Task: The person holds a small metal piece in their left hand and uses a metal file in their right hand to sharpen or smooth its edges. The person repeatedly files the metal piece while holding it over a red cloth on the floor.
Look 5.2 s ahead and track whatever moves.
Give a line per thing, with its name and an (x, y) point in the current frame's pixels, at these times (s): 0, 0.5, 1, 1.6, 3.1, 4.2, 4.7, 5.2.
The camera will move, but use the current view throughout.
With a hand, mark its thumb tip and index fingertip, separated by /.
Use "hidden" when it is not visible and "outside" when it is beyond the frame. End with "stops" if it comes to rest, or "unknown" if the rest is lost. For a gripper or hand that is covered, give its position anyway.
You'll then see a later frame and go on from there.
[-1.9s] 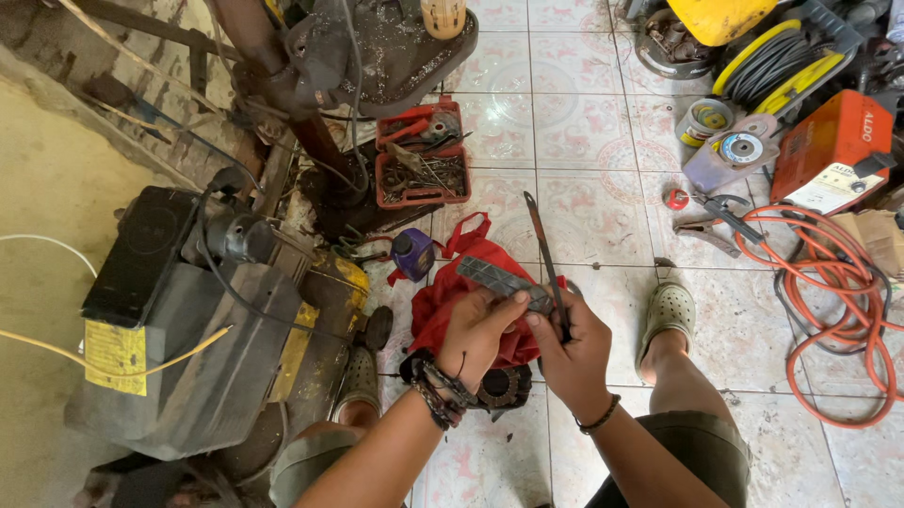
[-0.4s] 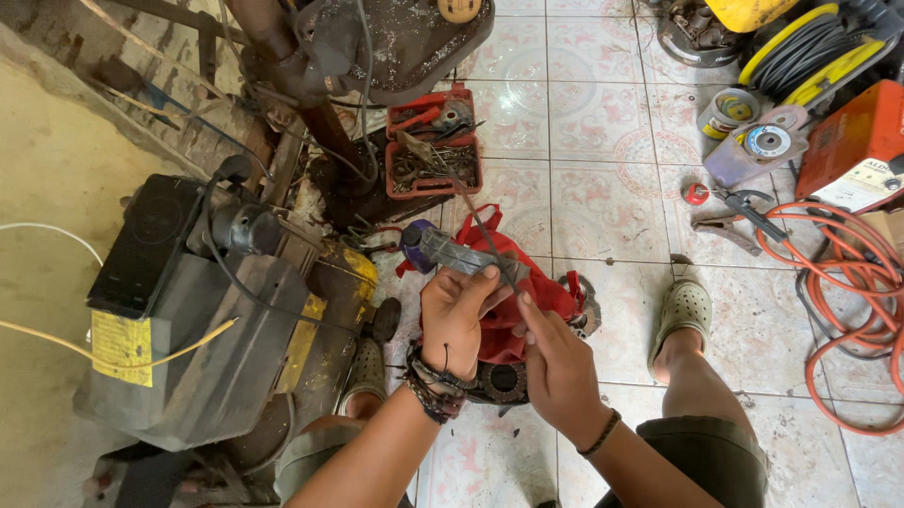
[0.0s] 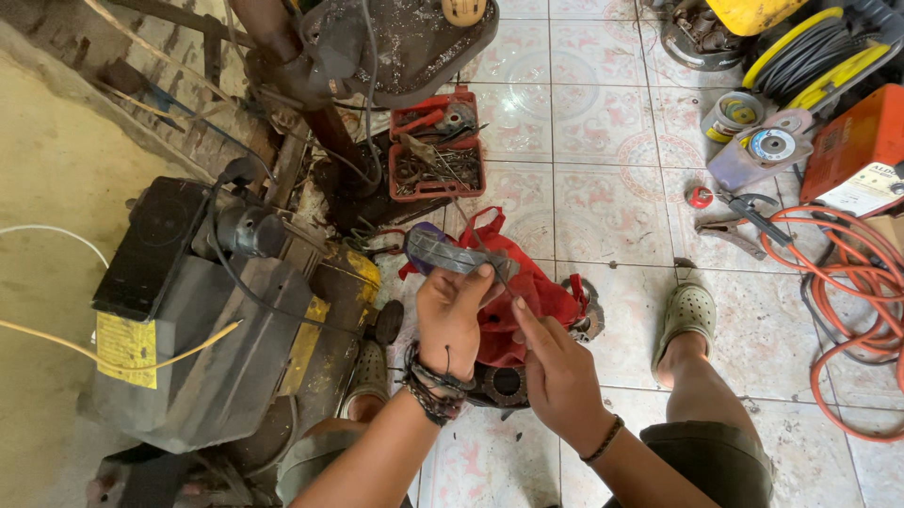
left hand: (484, 269)/(469, 286) (476, 261)/(460, 284) (481, 261)/(466, 281) (504, 271)/(508, 268) (473, 255)/(457, 281) (472, 260)/(456, 291) (486, 263)/(473, 294) (482, 275)/(460, 311)

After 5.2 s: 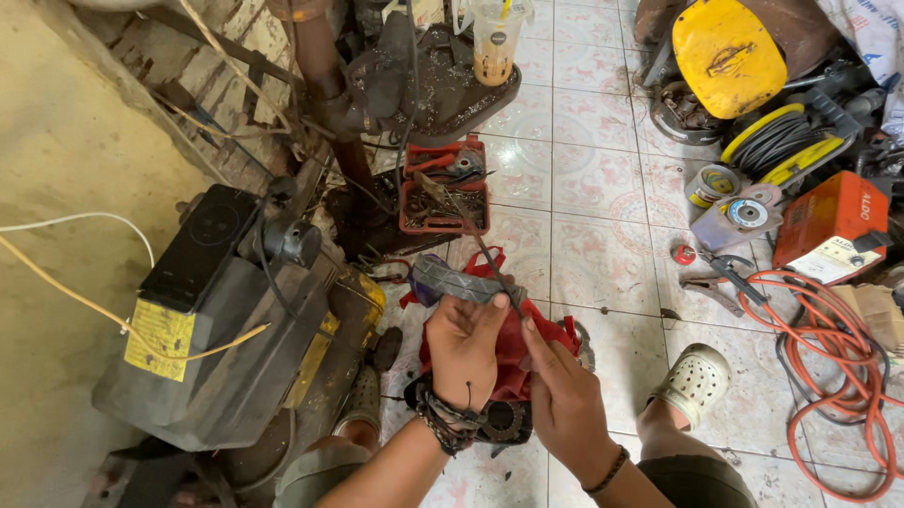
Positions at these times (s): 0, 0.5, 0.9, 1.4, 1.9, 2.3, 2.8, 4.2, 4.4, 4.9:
curved grey metal brake shoe: (469, 285) (467, 288) (469, 292) (463, 290) (455, 285) (457, 286) (445, 274) (462, 279) stops
left hand: (501, 297)/(478, 328) (496, 298)/(487, 312) (505, 304)/(500, 308) (498, 301)/(495, 301) (491, 295)/(485, 302) (485, 295)/(474, 317) (465, 286)/(449, 316) (491, 291)/(481, 308) (487, 287)/(474, 313) (489, 295)/(486, 293)

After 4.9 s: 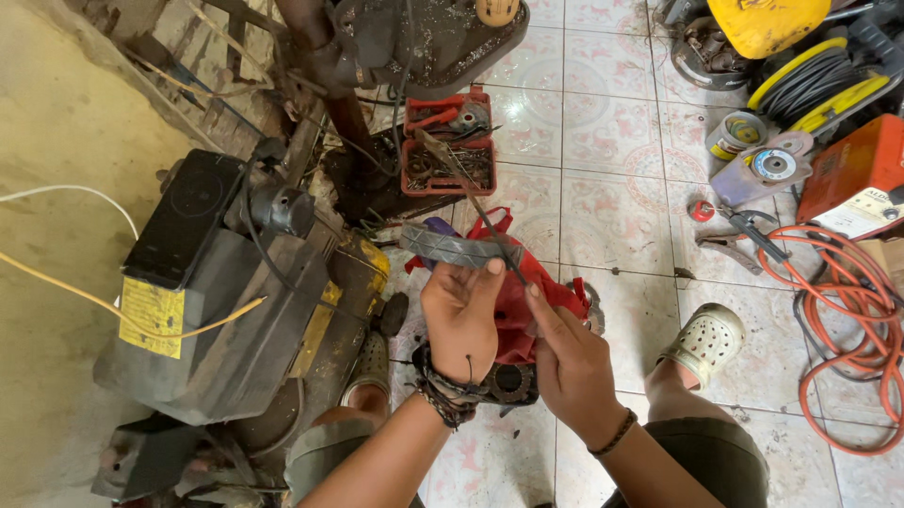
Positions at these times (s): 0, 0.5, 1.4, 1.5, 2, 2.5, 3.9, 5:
curved grey metal brake shoe: (460, 250) (475, 258) (481, 259) (465, 249) (447, 241) (444, 239) (477, 252) (460, 242)
thin dark hacksaw blade: (501, 246) (510, 239) (510, 233) (499, 238) (487, 242) (484, 240) (508, 235) (496, 234)
left hand: (495, 263)/(492, 261) (515, 273)/(512, 274) (517, 273)/(513, 276) (497, 260)/(494, 267) (474, 252)/(469, 283) (471, 249)/(450, 284) (510, 263)/(502, 276) (487, 249)/(482, 273)

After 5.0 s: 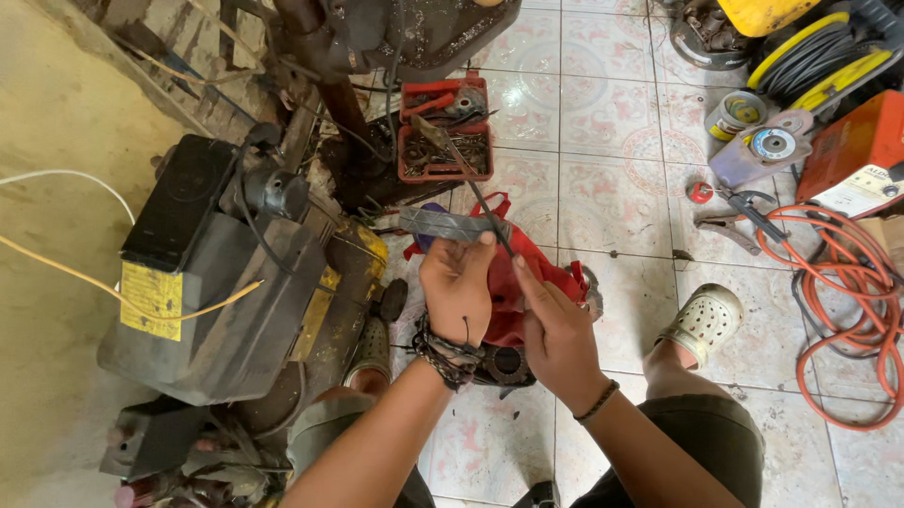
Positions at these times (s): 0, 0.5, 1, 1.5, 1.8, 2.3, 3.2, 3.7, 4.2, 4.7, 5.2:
curved grey metal brake shoe: (455, 226) (457, 229) (454, 231) (454, 229) (476, 247) (446, 232) (451, 222) (429, 216) (438, 218) (453, 221) (455, 228)
thin dark hacksaw blade: (490, 217) (489, 218) (486, 219) (490, 218) (499, 205) (478, 219) (487, 226) (469, 229) (471, 227) (485, 223) (486, 219)
left hand: (482, 232)/(477, 256) (486, 236)/(479, 259) (487, 233)/(480, 253) (482, 237)/(478, 259) (516, 253)/(509, 266) (482, 236)/(468, 265) (470, 231)/(465, 256) (449, 219)/(446, 255) (452, 223)/(450, 250) (461, 226)/(464, 254) (474, 232)/(470, 258)

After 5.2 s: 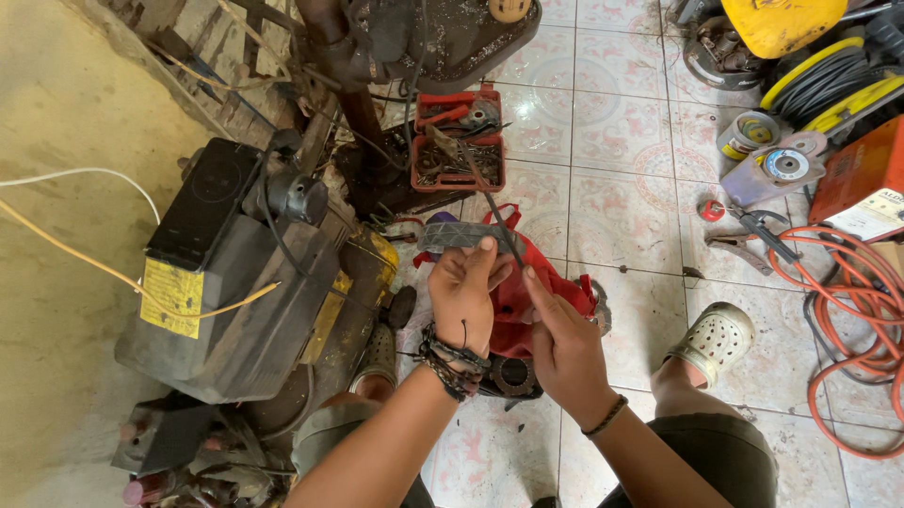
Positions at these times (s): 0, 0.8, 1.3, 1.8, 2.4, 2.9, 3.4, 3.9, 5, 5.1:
curved grey metal brake shoe: (470, 236) (464, 232) (471, 236) (491, 251) (481, 247) (490, 254) (469, 245) (495, 241) (521, 262) (516, 258)
thin dark hacksaw blade: (503, 229) (504, 235) (507, 232) (523, 222) (515, 230) (523, 223) (509, 233) (643, 185) (609, 200) (603, 204)
left hand: (490, 241)/(485, 267) (491, 243)/(471, 278) (500, 249)/(486, 272) (528, 268)/(524, 274) (518, 260)/(517, 258) (530, 270)/(525, 269) (497, 268)/(490, 255) (508, 251)/(499, 277) (533, 271)/(526, 296) (525, 263)/(518, 292)
right hand: (544, 319)/(528, 273) (549, 320)/(533, 278) (552, 319)/(535, 274) (561, 313)/(548, 270) (553, 318)/(543, 277) (554, 310)/(543, 263) (548, 321)/(533, 276) (613, 295)/(644, 246) (596, 295)/(620, 252) (604, 301)/(616, 259)

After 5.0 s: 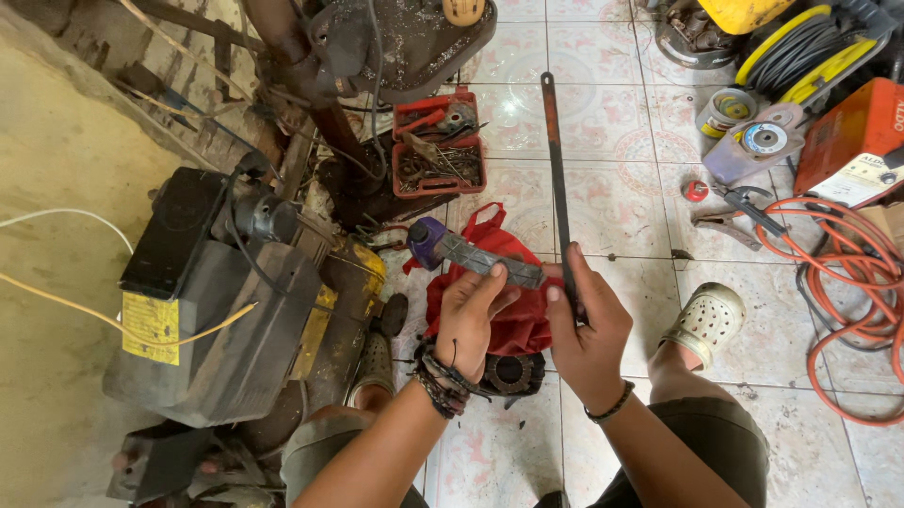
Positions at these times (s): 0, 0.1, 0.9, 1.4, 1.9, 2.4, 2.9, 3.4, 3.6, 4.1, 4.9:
curved grey metal brake shoe: (490, 262) (485, 259) (461, 248) (438, 239) (434, 238) (442, 247) (423, 242) (453, 254) (435, 248) (460, 253) (454, 250)
thin dark hacksaw blade: (559, 195) (553, 199) (479, 236) (465, 239) (463, 242) (462, 245) (458, 247) (470, 235) (463, 243) (470, 233) (472, 231)
left hand: (502, 270)/(499, 295) (494, 263)/(490, 292) (475, 251)/(482, 273) (450, 245)/(463, 265) (445, 244)/(456, 265) (456, 250)/(468, 271) (435, 246)/(450, 267) (473, 258)/(480, 287) (452, 251)/(464, 269) (465, 258)/(483, 278) (465, 251)/(481, 288)
right hand: (557, 288)/(574, 244) (565, 294)/(570, 252) (534, 315)/(514, 275) (527, 319)/(501, 280) (526, 321)/(500, 281) (525, 319)/(497, 283) (518, 321)/(495, 288) (531, 314)/(502, 279) (522, 319)/(499, 285) (527, 313)/(503, 275) (529, 312)/(504, 273)

